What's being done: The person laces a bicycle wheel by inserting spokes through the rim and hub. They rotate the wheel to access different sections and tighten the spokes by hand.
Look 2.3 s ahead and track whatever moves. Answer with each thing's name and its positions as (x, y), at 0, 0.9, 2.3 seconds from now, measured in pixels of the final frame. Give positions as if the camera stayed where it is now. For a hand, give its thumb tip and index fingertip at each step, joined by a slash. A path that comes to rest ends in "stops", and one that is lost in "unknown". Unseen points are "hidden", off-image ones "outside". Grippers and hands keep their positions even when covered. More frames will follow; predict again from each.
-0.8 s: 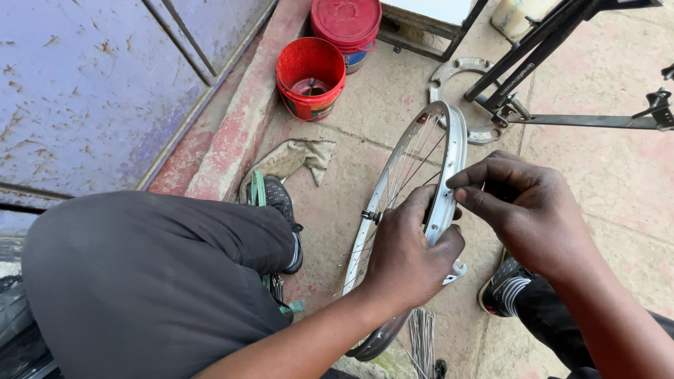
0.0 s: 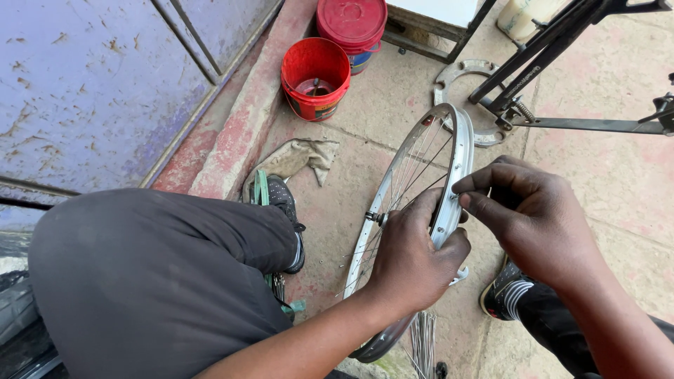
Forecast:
right hand: (469, 204)/(461, 203) (469, 211)/(470, 199) (471, 209)/(473, 194)

